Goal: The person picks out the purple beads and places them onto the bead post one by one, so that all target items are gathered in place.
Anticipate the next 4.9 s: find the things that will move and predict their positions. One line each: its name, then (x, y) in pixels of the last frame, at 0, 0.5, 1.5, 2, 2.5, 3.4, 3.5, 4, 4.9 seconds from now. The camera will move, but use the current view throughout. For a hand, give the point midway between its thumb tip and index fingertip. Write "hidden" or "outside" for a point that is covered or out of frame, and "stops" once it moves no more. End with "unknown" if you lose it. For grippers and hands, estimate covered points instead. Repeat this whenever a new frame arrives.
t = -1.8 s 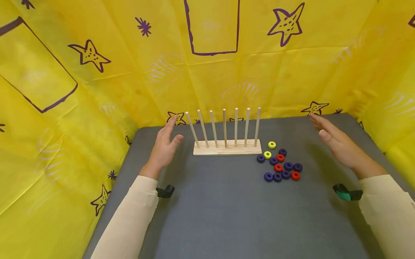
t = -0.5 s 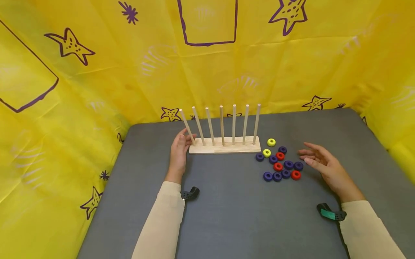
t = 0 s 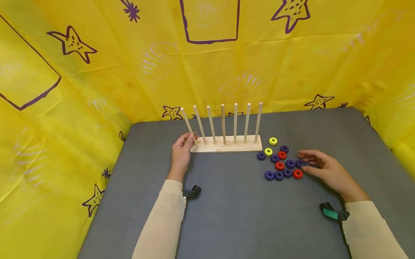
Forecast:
purple bead: (300, 164) (299, 162) (300, 159) (303, 157) (300, 155) (287, 145) (284, 142) (270, 134) (251, 125)
right hand: (300, 161) (299, 162) (301, 160) (301, 158) (299, 156) (284, 148) (282, 144) (268, 137) (248, 127)

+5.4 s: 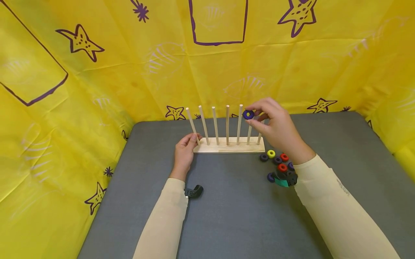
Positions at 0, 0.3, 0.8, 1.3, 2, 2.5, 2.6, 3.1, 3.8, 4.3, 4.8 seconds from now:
purple bead: (248, 114) (245, 110) (242, 106) (241, 105) (241, 104) (238, 143) stops
right hand: (246, 116) (242, 112) (239, 107) (238, 106) (237, 105) (237, 107) (237, 107) (238, 104) (259, 92) (271, 93) (275, 102)

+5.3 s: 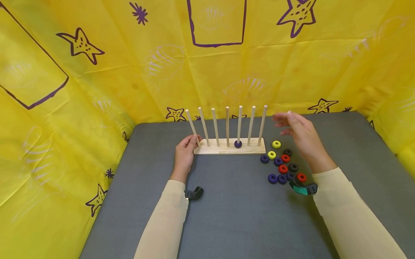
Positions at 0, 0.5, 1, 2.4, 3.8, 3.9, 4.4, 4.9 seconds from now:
right hand: (279, 114) (289, 129) (295, 136) (289, 150) (288, 153) (289, 152) stops

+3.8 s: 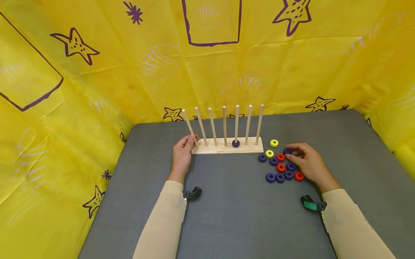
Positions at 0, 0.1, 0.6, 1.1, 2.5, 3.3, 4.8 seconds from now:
purple bead: (288, 151) (288, 151) (290, 149) (291, 149) (284, 145) (275, 140) (248, 118)
right hand: (286, 152) (286, 151) (288, 150) (288, 149) (280, 146) (271, 142) (245, 119)

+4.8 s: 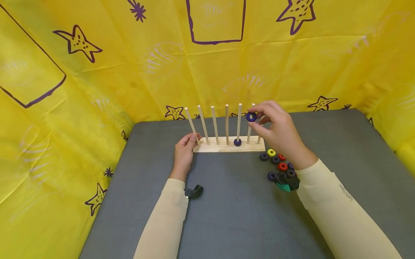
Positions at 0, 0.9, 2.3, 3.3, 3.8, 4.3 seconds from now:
purple bead: (252, 117) (243, 109) (241, 104) (238, 139) stops
right hand: (248, 118) (239, 109) (236, 104) (236, 106) (240, 101) (257, 90)

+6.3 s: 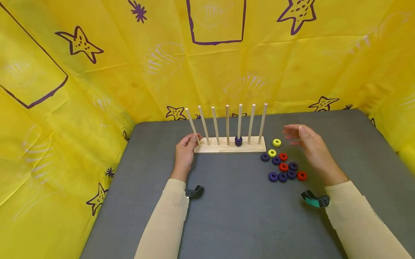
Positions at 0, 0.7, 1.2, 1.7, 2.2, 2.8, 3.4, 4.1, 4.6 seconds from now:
purple bead: (293, 166) (293, 166) (293, 166) (293, 164) (294, 160) (294, 159) (293, 158) (295, 156) (296, 155)
right hand: (292, 128) (296, 143) (293, 155) (289, 161) (292, 160) (291, 161) (292, 160) (295, 157) (294, 156)

